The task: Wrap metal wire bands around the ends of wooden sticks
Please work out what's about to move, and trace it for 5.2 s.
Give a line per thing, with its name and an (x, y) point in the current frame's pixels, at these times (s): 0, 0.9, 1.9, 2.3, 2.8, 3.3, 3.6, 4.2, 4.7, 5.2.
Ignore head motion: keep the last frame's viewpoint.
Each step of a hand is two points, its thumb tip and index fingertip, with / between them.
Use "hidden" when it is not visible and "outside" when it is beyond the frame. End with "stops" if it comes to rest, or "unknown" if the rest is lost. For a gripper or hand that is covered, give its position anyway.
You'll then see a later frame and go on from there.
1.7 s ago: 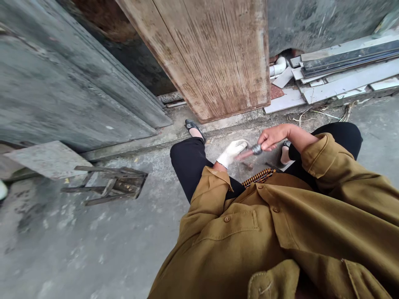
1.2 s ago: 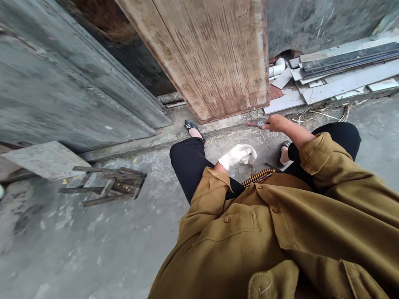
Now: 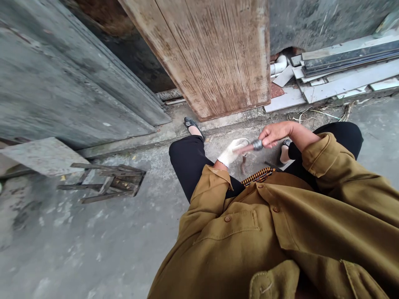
wooden stick with metal wire band: (257, 145) (255, 132) (259, 117) (262, 156) (259, 116) (263, 145) (264, 115) (264, 143) (258, 131) (258, 138)
bent wooden stick: (244, 164) (249, 161) (248, 158) (247, 157) (246, 159) (255, 164) (253, 166) (249, 161) (250, 165) (250, 167)
left hand: (250, 141)/(250, 148) (247, 140)/(247, 147) (252, 152)/(251, 158) (245, 147)/(244, 153) (253, 150)/(252, 155) (253, 148)/(251, 151) (259, 154)/(254, 160) (245, 142)/(242, 147) (258, 155)/(252, 158) unknown
right hand: (263, 147)/(269, 148) (257, 135)/(264, 140) (256, 119)/(263, 125) (264, 161)/(272, 156) (255, 116)/(260, 124) (269, 146)/(270, 148) (260, 118)/(264, 125) (267, 146)/(270, 148) (258, 134)/(265, 136) (262, 141)/(265, 144)

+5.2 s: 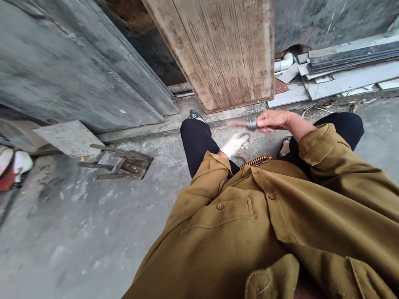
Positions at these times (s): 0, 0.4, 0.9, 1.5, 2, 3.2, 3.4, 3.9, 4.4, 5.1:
wooden stick with metal wire band: (254, 125) (259, 123) (259, 109) (256, 149) (265, 139) (255, 130) (262, 99) (259, 144) (262, 128) (258, 120)
right hand: (256, 126)/(260, 132) (259, 128)/(266, 128) (257, 114)/(262, 122) (259, 149)/(264, 149) (263, 141)/(272, 139) (258, 130)/(261, 134) (257, 102)/(260, 112) (262, 143)/(268, 144) (261, 131)/(270, 129) (258, 126)/(267, 127)

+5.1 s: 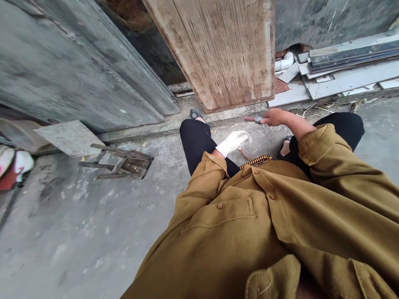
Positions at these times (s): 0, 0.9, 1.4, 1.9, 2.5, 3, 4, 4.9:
wooden stick with metal wire band: (259, 120) (261, 143) (259, 108) (258, 114) (264, 132) (264, 104) (265, 140) (262, 115)
left hand: (251, 138)/(250, 143) (250, 134)/(247, 140) (255, 139)/(255, 145) (250, 133)/(251, 140) (248, 134)/(247, 138) (254, 133)/(251, 139) (252, 136)/(248, 139) (252, 129)/(249, 134)
right hand: (259, 126)/(268, 127) (263, 143)/(269, 144) (254, 113)/(262, 119) (263, 114)/(260, 122) (263, 137)/(272, 135) (259, 104)/(265, 111) (264, 142)/(274, 139) (266, 115)/(265, 122)

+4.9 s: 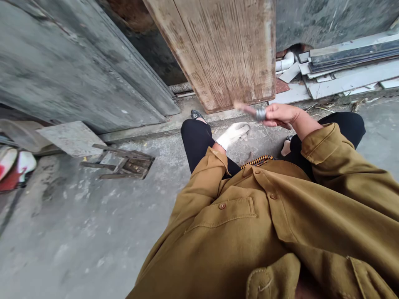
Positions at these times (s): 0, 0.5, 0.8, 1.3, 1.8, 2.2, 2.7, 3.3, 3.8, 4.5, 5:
wooden stick with metal wire band: (262, 115) (264, 136) (262, 103) (262, 135) (265, 104) (261, 121) (265, 136) (268, 98) (262, 110) (263, 119) (264, 99)
bent wooden stick: (249, 158) (250, 157) (251, 157) (250, 157) (248, 157) (247, 157) (248, 149) (253, 149) (248, 156) stops
left hand: (253, 129)/(249, 134) (249, 128)/(247, 132) (254, 130)/(251, 136) (244, 126)/(243, 129) (254, 132)/(251, 137) (250, 126)/(248, 131) (252, 130)/(249, 133) (257, 134)/(254, 138) (252, 141)/(249, 143) (251, 130)/(248, 135) (256, 138)/(253, 142)
right hand: (267, 115)/(266, 122) (264, 138)/(273, 137) (264, 105)/(263, 115) (263, 138)/(271, 138) (260, 108)/(268, 114) (267, 122)/(268, 126) (266, 139)/(275, 136) (263, 95)/(265, 104) (258, 114)/(268, 120) (261, 123)/(271, 123) (259, 101)/(264, 110)

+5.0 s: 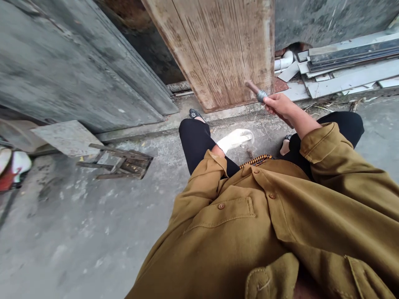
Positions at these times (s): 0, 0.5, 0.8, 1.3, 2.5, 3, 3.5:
wooden stick with metal wire band: (263, 98) (262, 115) (264, 102) (261, 112) (262, 113) (255, 120) (247, 117)
bent wooden stick: (249, 153) (250, 154) (246, 151) (248, 152) (251, 146) (251, 141) (257, 143)
left hand: (255, 137)/(252, 142) (250, 126)/(247, 131) (255, 135)/(253, 140) (251, 127)/(248, 133) (253, 138)/(251, 142) (254, 137)/(252, 139) (250, 131)/(250, 128)
right hand: (258, 100)/(264, 109) (266, 116)/(265, 123) (259, 103)/(265, 110) (263, 116)/(264, 122) (261, 120)/(268, 121) (258, 124)/(264, 129) (251, 122)/(252, 122)

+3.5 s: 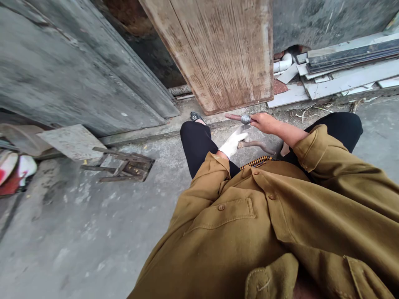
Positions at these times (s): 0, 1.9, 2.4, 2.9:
wooden stick with metal wire band: (247, 119) (256, 152) stops
bent wooden stick: (257, 145) (253, 134) (265, 133) (249, 129)
left hand: (249, 133)/(250, 130) (245, 137)/(247, 136) (248, 141)/(247, 144) (252, 142)/(252, 148)
right hand: (251, 124)/(251, 123) (246, 136)/(241, 133) (265, 137)/(257, 136) (252, 135)/(244, 129)

